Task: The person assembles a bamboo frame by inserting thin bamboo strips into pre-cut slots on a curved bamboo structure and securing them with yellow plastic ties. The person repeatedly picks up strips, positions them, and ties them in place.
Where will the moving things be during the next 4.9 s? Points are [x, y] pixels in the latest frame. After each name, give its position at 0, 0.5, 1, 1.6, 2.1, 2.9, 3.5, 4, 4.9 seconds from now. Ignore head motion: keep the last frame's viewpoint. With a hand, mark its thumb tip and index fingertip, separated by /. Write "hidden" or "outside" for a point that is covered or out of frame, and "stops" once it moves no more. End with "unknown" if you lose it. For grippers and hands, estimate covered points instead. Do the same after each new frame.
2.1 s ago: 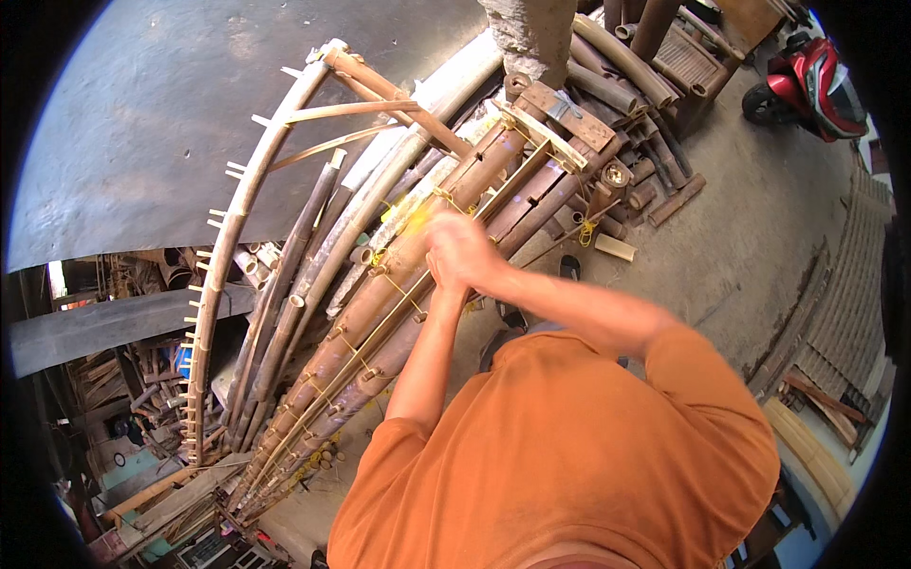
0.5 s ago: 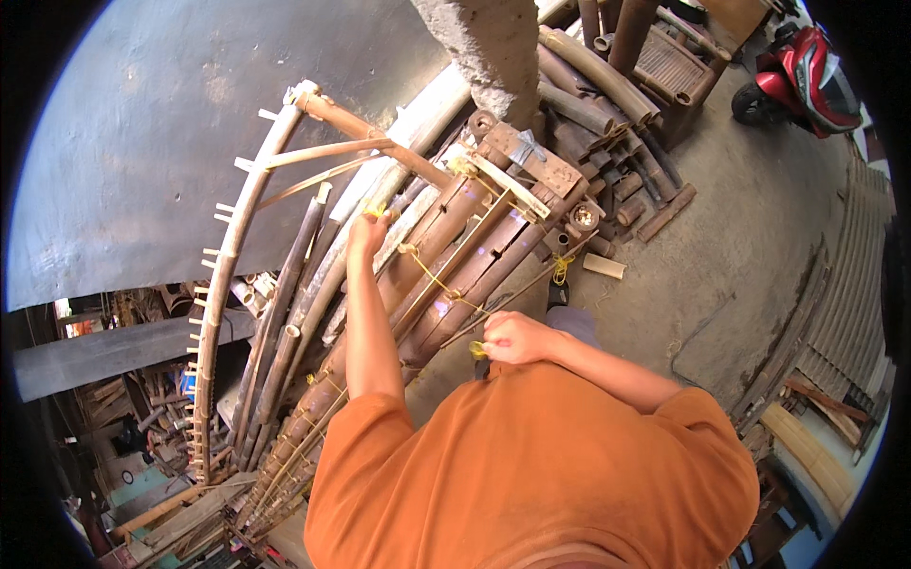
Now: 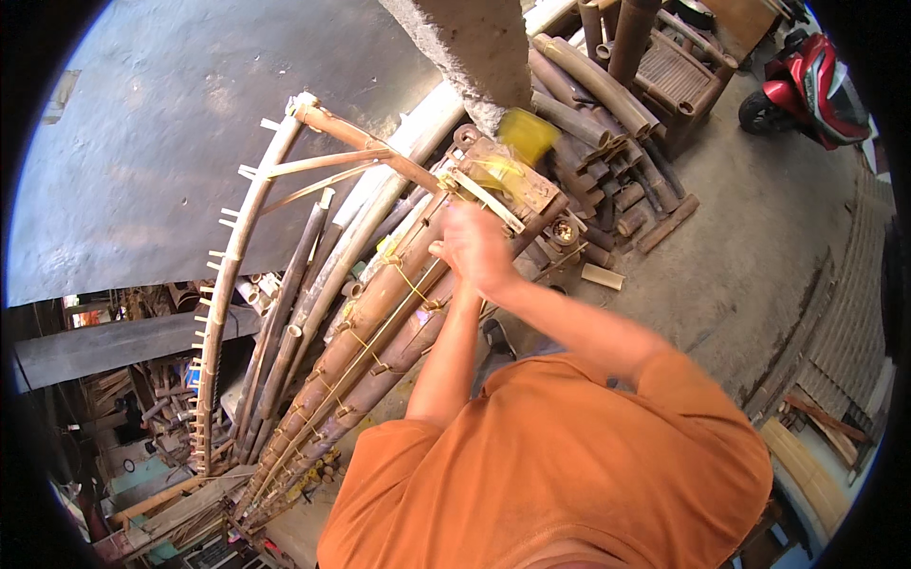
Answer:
yellow plastic tie: [498, 168] [510, 258] [549, 243] [463, 224] [463, 224] [463, 224] [463, 224] [463, 224] hidden
yellow plastic tie: [364, 346] [364, 346] [376, 352] [390, 360] [345, 382] [405, 319] [363, 349] stops
yellow plastic tie: [327, 390] [327, 390] [327, 390] [327, 390] [327, 390] [328, 388] [329, 386] [326, 431] [327, 396]
yellow plastic tie: hidden hidden hidden [303, 426] [303, 426] [303, 426] [303, 426] [303, 426] [357, 388]
left hand: [488, 225]/[476, 217] [483, 218]/[484, 217] [429, 160]/[424, 163] [389, 337]/[381, 329] [368, 347]/[375, 341] [341, 273]/[342, 266] [355, 375]/[348, 364] [340, 383]/[346, 379] [326, 409]/[323, 400]
right hand: [458, 215]/[456, 230] [519, 286]/[535, 284] [682, 284]/[671, 274] [378, 359]/[373, 366] [337, 382]/[352, 376] [527, 347]/[519, 347] [331, 394]/[323, 397] [322, 426]/[338, 423] [326, 424]/[323, 427]

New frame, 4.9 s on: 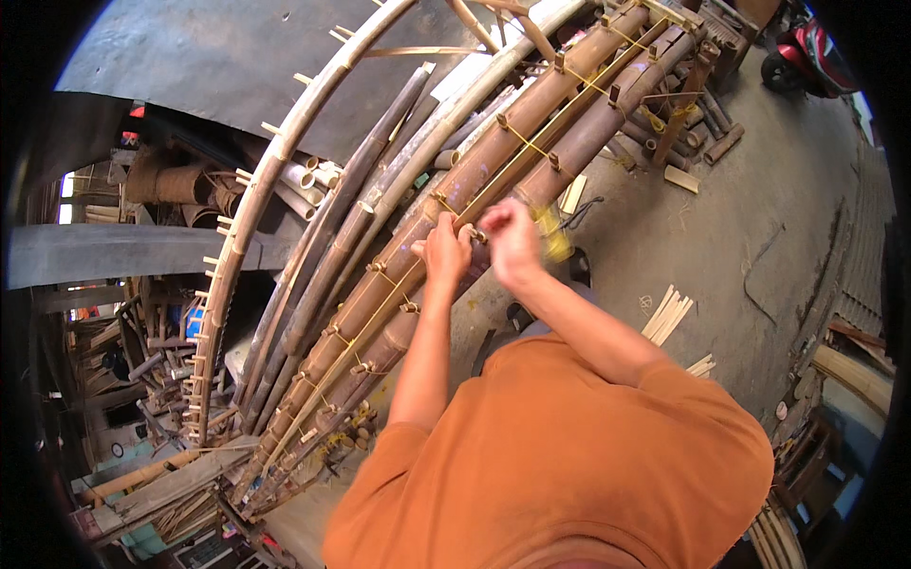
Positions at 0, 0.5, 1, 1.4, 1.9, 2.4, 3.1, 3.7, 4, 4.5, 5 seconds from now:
yellow plastic tie: [491, 228] [450, 276] [488, 237] [552, 139] [552, 139] [552, 139] [552, 139] [552, 139] [552, 139] hidden hidden
yellow plastic tie: [393, 286] [393, 286] [396, 287] [399, 288] [358, 265] [396, 294] stops
yellow plastic tie: [346, 346] [346, 346] [346, 346] [346, 346] [346, 346] [350, 349] [354, 353] [356, 362] [345, 348] stops
yellow plastic tie: hidden hidden hidden hidden hidden hidden [307, 397] [307, 397] [310, 400] [315, 403] [267, 376]
left hand: [466, 229]/[456, 223] [451, 224]/[453, 222] [415, 165]/[416, 174] [378, 266]/[378, 261] [401, 281]/[408, 276] [365, 244]/[378, 244] [365, 342]/[360, 336] [351, 336]/[358, 334] [316, 280]/[324, 277] [315, 372]/[312, 361] [320, 378]/[326, 370]
right hand: [500, 210]/[491, 219] [439, 259]/[466, 266] [583, 215]/[570, 219] [445, 342]/[437, 350] [349, 261]/[372, 245] [419, 346]/[439, 350] [392, 347]/[382, 351] [363, 403]/[382, 399] [372, 388]/[375, 388] [354, 401]/[344, 410] [274, 377]/[293, 380]

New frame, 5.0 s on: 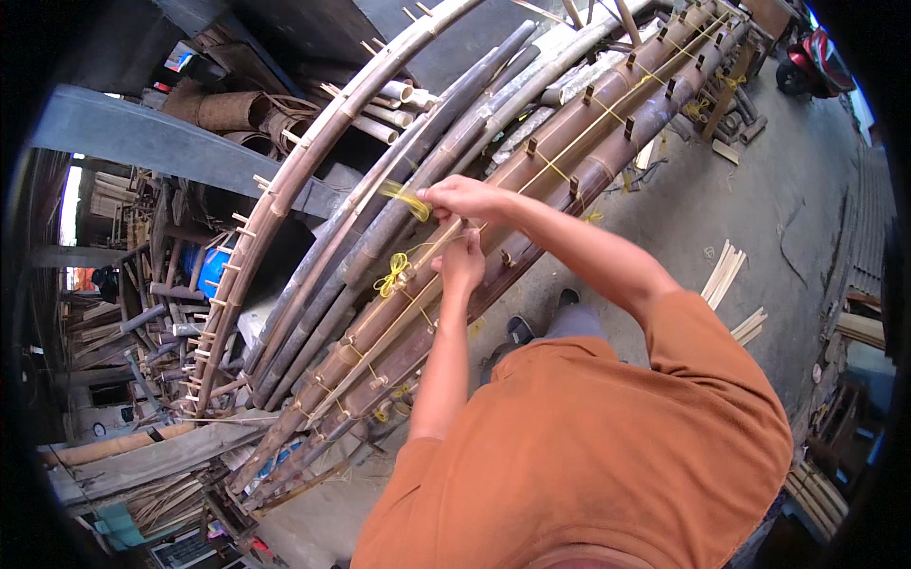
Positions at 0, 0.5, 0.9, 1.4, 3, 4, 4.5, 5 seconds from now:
yellow plastic tie: [413, 206] [479, 240] [485, 230] stops
yellow plastic tie: [413, 299] [421, 303] [426, 306] [288, 264] [407, 317] stops
yellow plastic tie: hidden hidden hidden [356, 369] [380, 353] [360, 369] stops
yellow plastic tie: hidden hidden hidden [333, 393] [333, 393] [342, 394] [346, 395] [354, 433]
left hand: [473, 235]/[474, 234] [431, 171]/[439, 177] [413, 225]/[409, 233] [424, 298]/[419, 287] [378, 351]/[366, 338] [346, 289]/[350, 286] [353, 391]/[349, 379] [337, 385]/[343, 381]
right hand: [426, 206]/[446, 223] [507, 310]/[525, 311] [467, 359]/[466, 349] [348, 303]/[360, 307] [334, 361]/[333, 372] [391, 419]/[402, 418] [355, 397]/[349, 399] [306, 419]/[332, 423]

